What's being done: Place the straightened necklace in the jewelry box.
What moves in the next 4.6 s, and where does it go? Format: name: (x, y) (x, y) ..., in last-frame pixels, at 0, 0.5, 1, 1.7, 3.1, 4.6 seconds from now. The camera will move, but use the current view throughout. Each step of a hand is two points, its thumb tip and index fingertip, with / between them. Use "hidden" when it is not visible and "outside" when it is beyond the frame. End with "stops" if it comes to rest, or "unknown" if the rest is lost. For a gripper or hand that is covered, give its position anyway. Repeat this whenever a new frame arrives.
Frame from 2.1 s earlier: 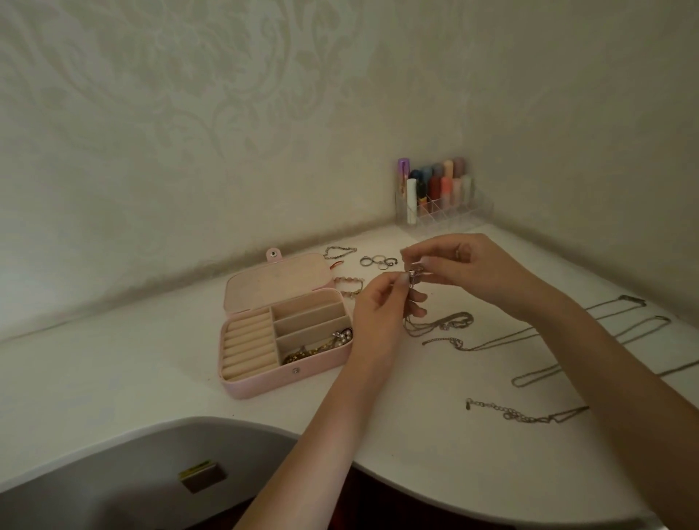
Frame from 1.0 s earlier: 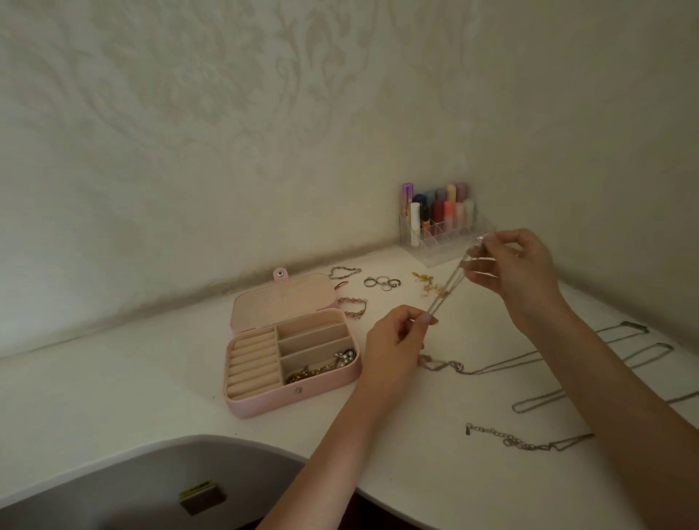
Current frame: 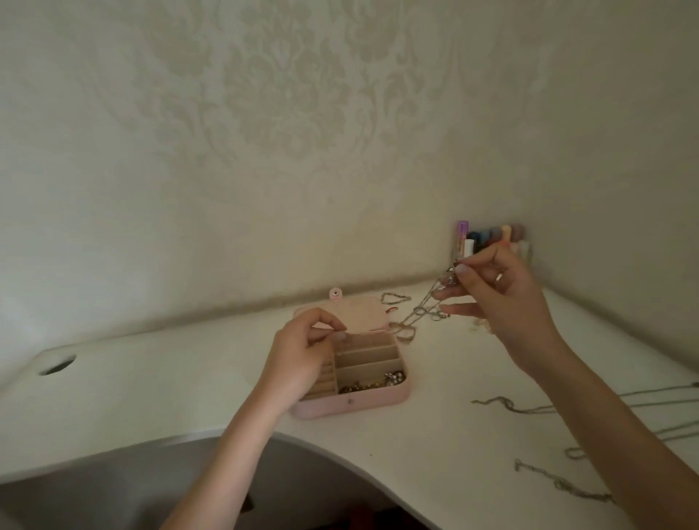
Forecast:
silver necklace with large pendant: (413, 313) (411, 309) (375, 315) (380, 378) hidden hidden
silver necklace with bar pendant: (543, 410) (543, 410) (543, 410) (543, 410) (561, 399) (380, 281)
left hand: (343, 333)/(344, 333) (342, 366)/(353, 362) (351, 348)/(356, 339) (352, 370)/(362, 373) (502, 388)/(507, 354) (338, 341)/(348, 343)
right hand: (457, 267)/(464, 271) (438, 267)/(445, 271) (391, 289)/(395, 293) (395, 354)/(397, 346) (575, 345)/(555, 331) (402, 212)/(396, 202)

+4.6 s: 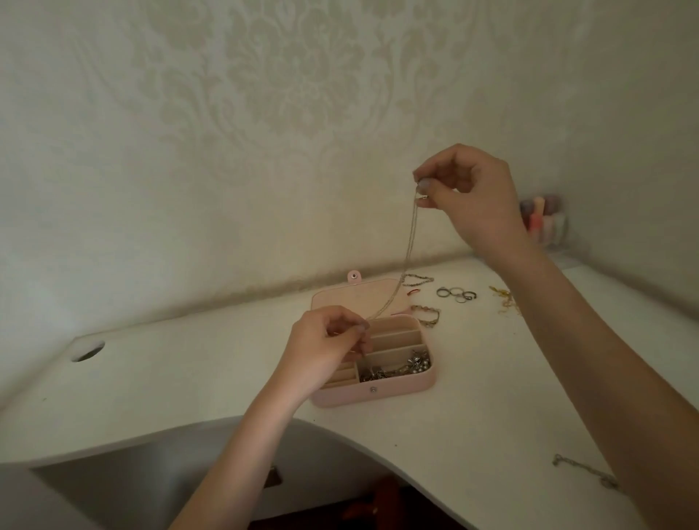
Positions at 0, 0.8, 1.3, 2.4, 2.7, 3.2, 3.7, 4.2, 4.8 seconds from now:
silver necklace with bar pendant: (405, 268) (390, 340) (391, 370) hidden hidden hidden hidden hidden hidden
silver necklace with small pendant: (694, 434) (694, 434) (694, 434) (694, 434) outside (598, 393) (419, 284) (388, 281) (376, 303)
left hand: (358, 328)/(369, 330) (368, 343)/(377, 341) (371, 359)/(384, 357) (632, 442)/(665, 428) (633, 440)/(651, 431) (602, 385)/(557, 341) (419, 354)/(419, 346) (362, 347)/(368, 349) (373, 357)/(370, 351)
right hand: (424, 186)/(418, 176) (419, 330)/(413, 309) (411, 353)/(400, 338) outside outside (583, 297)/(562, 283) (420, 220)/(407, 215) (427, 220)/(409, 218) (376, 237)/(362, 238)

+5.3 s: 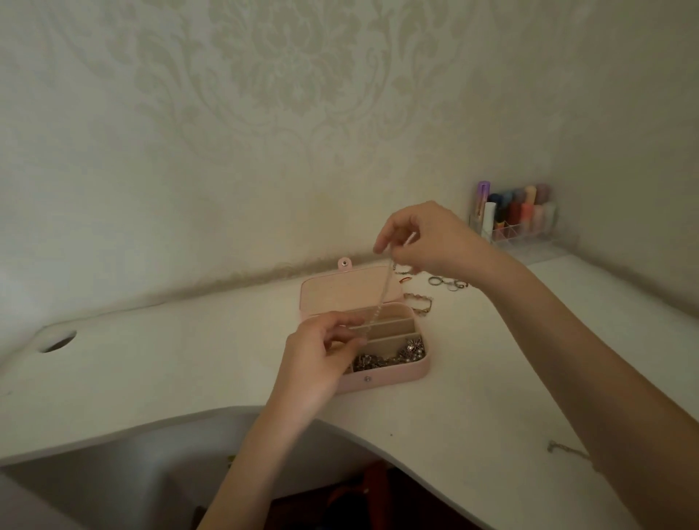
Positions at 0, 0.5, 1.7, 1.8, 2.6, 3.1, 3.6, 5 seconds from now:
silver necklace with small pendant: (381, 302) (400, 351) hidden hidden hidden hidden hidden hidden
thin necklace with extender chain: (571, 450) (571, 450) outside outside (506, 344) (404, 268) (396, 266) (373, 296)
left hand: (366, 337)/(370, 321) (372, 350)/(387, 347) (608, 450)/(624, 444) (607, 451)/(623, 445) (467, 367)/(492, 373) (359, 303)/(370, 308) (351, 283)/(367, 284) (356, 330)/(368, 333)
right hand: (393, 251)/(374, 251) (422, 335)/(406, 328) outside outside (535, 236)/(522, 230) (443, 169)/(428, 166) (409, 181)/(395, 178) (367, 223)/(349, 219)

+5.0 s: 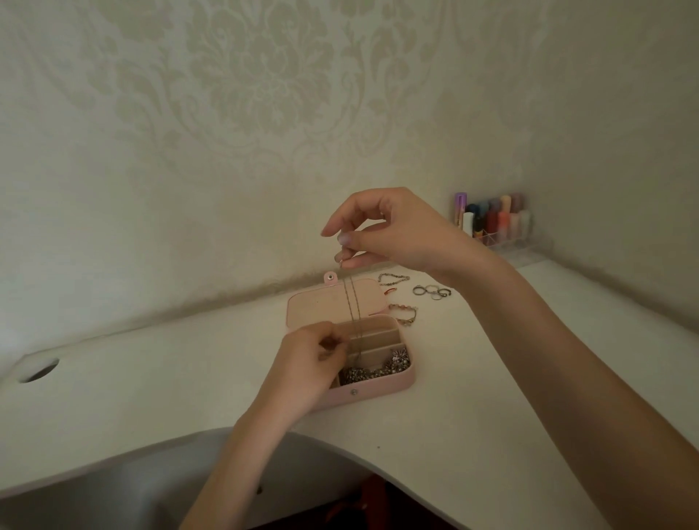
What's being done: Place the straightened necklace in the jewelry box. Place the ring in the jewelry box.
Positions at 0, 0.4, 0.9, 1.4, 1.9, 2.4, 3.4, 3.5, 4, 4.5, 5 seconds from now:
thin necklace with extender chain: (353, 311) (356, 303) (380, 342) (383, 351) (388, 361) (386, 364) hidden hidden hidden hidden hidden
dark ring: (443, 293) (443, 293) (443, 293) (443, 293) (443, 293) (443, 293) (442, 291) (441, 292) (391, 288) (362, 289) (312, 352)
left hand: (342, 344)/(353, 346) (349, 334)/(359, 323) (365, 357)/(373, 354) (379, 355)/(377, 338) (379, 362)/(392, 360) (366, 359)/(376, 353) (333, 318)/(301, 315) (334, 316)/(306, 313) (334, 316)/(323, 298) (306, 302)/(305, 296) (281, 293)/(286, 287)
right hand: (346, 240)/(328, 238) (363, 249)/(349, 245) (386, 324)/(380, 310) (385, 341)/(382, 331) (396, 354)/(388, 347) (402, 343)/(385, 350) (452, 291)/(445, 298) (446, 290)/(442, 294) (395, 294)/(390, 284) (366, 289)/(364, 279) (352, 315)/(336, 304)

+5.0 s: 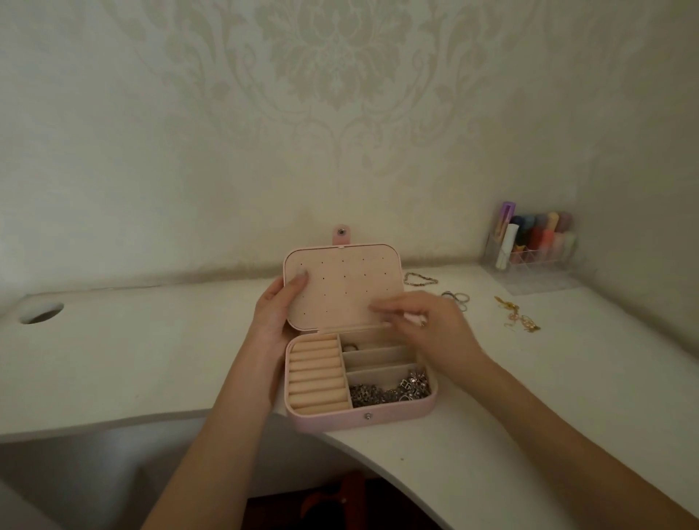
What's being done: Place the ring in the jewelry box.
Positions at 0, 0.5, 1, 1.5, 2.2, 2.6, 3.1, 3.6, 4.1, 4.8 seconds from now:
silver ring: (462, 297) (462, 299) (445, 296) (353, 344) (353, 344) (353, 344) hidden hidden hidden hidden
thin silver ring: (462, 307) hidden hidden hidden (462, 305) (375, 318) (363, 340) hidden hidden hidden
silver band ring: (448, 296) (448, 296) (448, 296) (448, 296) (448, 296) (448, 296) (448, 300) (448, 302) (450, 309) (376, 331)
right hand: (385, 312)/(370, 298) (465, 302)/(460, 301) (444, 297)/(448, 297) (388, 302)/(377, 295) (470, 299)/(472, 308) (382, 323)/(382, 322) (393, 309)/(387, 307) (450, 304)/(445, 301) (453, 304)/(453, 307) (379, 334)/(370, 319)

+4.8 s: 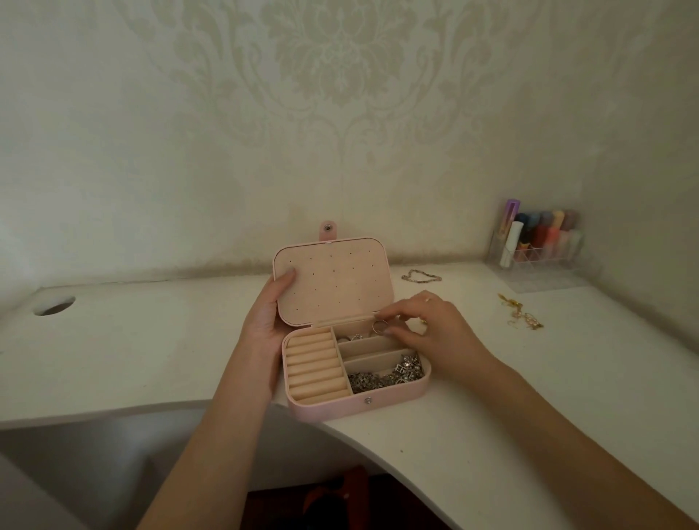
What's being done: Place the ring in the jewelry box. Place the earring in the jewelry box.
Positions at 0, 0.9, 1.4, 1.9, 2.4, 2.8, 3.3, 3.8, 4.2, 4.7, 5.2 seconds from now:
red and gold bracelet: (427, 310) (427, 310) (426, 311) (403, 292) (388, 339) (400, 350) stops
silver beaded bracelet: (421, 276) (421, 276) (421, 276) (421, 276) (421, 276) (421, 276) (415, 276) (399, 287) (388, 307) (391, 343) (388, 353)
left hand: (301, 271)/(310, 266) (306, 274)/(306, 269) (306, 289)/(282, 269) (405, 318)/(405, 286) (360, 343)/(371, 340) (372, 345)/(374, 346) (384, 340)/(364, 333) (376, 298)/(365, 280) (372, 308)/(375, 308) (368, 336)/(367, 339) (361, 339)/(373, 323)
right hand: (382, 329)/(373, 314) (443, 302)/(438, 292) (429, 317)/(431, 322) (407, 272)/(401, 277) (405, 324)/(412, 328) (413, 337)/(416, 336) (423, 281)/(418, 281) (402, 267)/(400, 267) (412, 301)/(405, 298) (428, 327)/(417, 330) (477, 298)/(468, 294)

